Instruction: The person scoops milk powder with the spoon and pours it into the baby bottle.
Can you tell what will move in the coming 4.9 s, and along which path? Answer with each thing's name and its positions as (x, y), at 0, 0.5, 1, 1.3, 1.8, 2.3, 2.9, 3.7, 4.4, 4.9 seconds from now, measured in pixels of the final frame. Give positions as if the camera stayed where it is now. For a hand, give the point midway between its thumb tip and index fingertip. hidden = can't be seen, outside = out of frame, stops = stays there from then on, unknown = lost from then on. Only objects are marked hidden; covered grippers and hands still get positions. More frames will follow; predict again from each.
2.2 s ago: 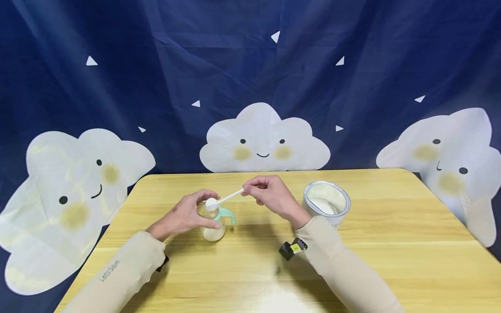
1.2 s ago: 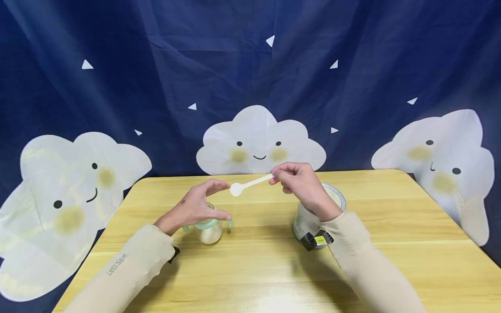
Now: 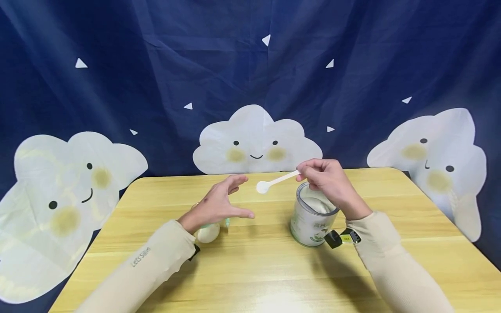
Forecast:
white plastic measuring spoon: (278, 180) (294, 182) (306, 182) (311, 182) (322, 183) (328, 187) (328, 194) (325, 205) (327, 198) (332, 195)
left hand: (249, 196) (258, 195) (270, 199) (279, 199) (292, 202) (304, 204) (313, 205) stops
right hand: (301, 172) (315, 175) (327, 176) (333, 175) (344, 178) (350, 178) (345, 183) (326, 206) (337, 189) (348, 185)

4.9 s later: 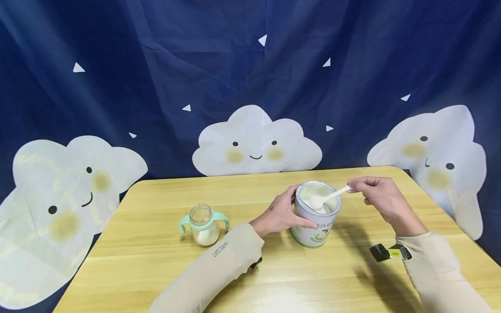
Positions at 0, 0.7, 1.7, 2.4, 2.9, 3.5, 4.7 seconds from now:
white plastic measuring spoon: (331, 196) (332, 193) (327, 184) (310, 180) (296, 178) (282, 178) (257, 184)
left hand: (311, 206) (312, 206) (295, 200) (274, 196) (261, 193) (245, 186) (220, 195)
right hand: (348, 185) (349, 183) (347, 175) (329, 170) (315, 169) (300, 169) (274, 172)

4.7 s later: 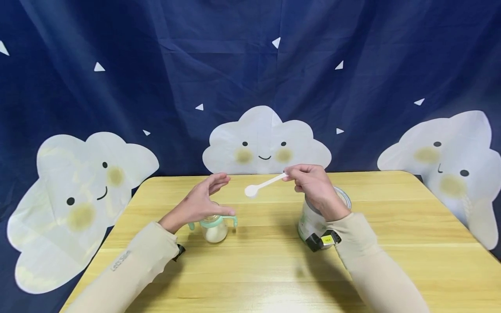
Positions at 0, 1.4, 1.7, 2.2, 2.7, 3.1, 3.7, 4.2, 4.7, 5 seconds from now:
white plastic measuring spoon: (266, 183) (241, 188) (237, 189) (226, 194) (223, 198) (223, 201) (220, 202) (220, 201) (222, 201) (223, 198)
left hand: (229, 193) (215, 210) (215, 213) stops
right hand: (283, 173) (256, 178) (252, 178) (242, 183) (238, 189) (235, 189) (233, 195) (236, 196) (238, 196) (241, 191)

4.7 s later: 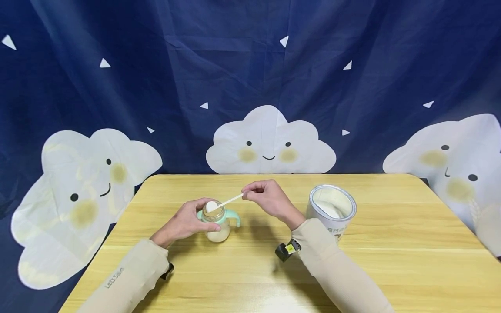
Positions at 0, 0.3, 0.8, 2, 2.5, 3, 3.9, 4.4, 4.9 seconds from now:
white plastic measuring spoon: (226, 201) (227, 197) (237, 192) (267, 185) (284, 183) (297, 184) (320, 185) (333, 185) (347, 190)
left hand: (218, 218) (217, 215) (217, 206) (238, 198) (249, 195) (261, 196) (286, 199) (299, 202) (313, 205)
right hand: (242, 196) (246, 191) (254, 185) (288, 179) (306, 178) (320, 179) (345, 181) (358, 180) (372, 185)

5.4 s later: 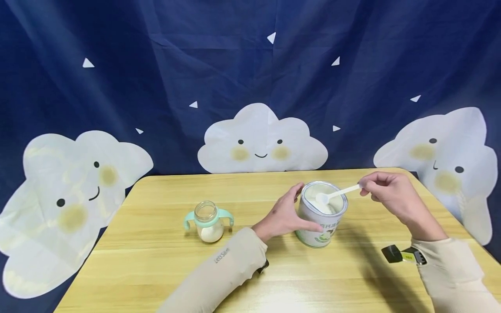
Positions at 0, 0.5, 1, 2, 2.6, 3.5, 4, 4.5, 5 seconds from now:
white plastic measuring spoon: (338, 193) (337, 197) (332, 202) (323, 197) (326, 194) (336, 192) (337, 186) (336, 182) (328, 181)
left hand: (313, 205) (320, 206) (318, 206) (319, 207) (318, 207) (318, 206) (313, 205) (304, 204) (295, 202)
right hand: (362, 185) (356, 190) (343, 196) (317, 192) (341, 185) (356, 186) (359, 181) (357, 175) (348, 175)

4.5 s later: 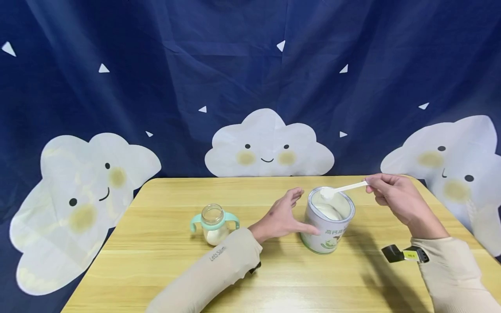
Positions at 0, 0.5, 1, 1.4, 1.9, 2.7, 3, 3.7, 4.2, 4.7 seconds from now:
white plastic measuring spoon: (344, 188) (335, 187) (326, 185) (318, 183) (309, 182) (290, 185) (280, 187) (263, 188) (251, 189) (239, 191)
left hand: (310, 209) (301, 206) (292, 204) (282, 198) (271, 195) (251, 194) (244, 196) (230, 202) (221, 206) (214, 212)
right hand: (365, 181) (356, 181) (347, 178) (339, 176) (329, 175) (308, 176) (299, 179) (282, 179) (269, 181) (257, 182)

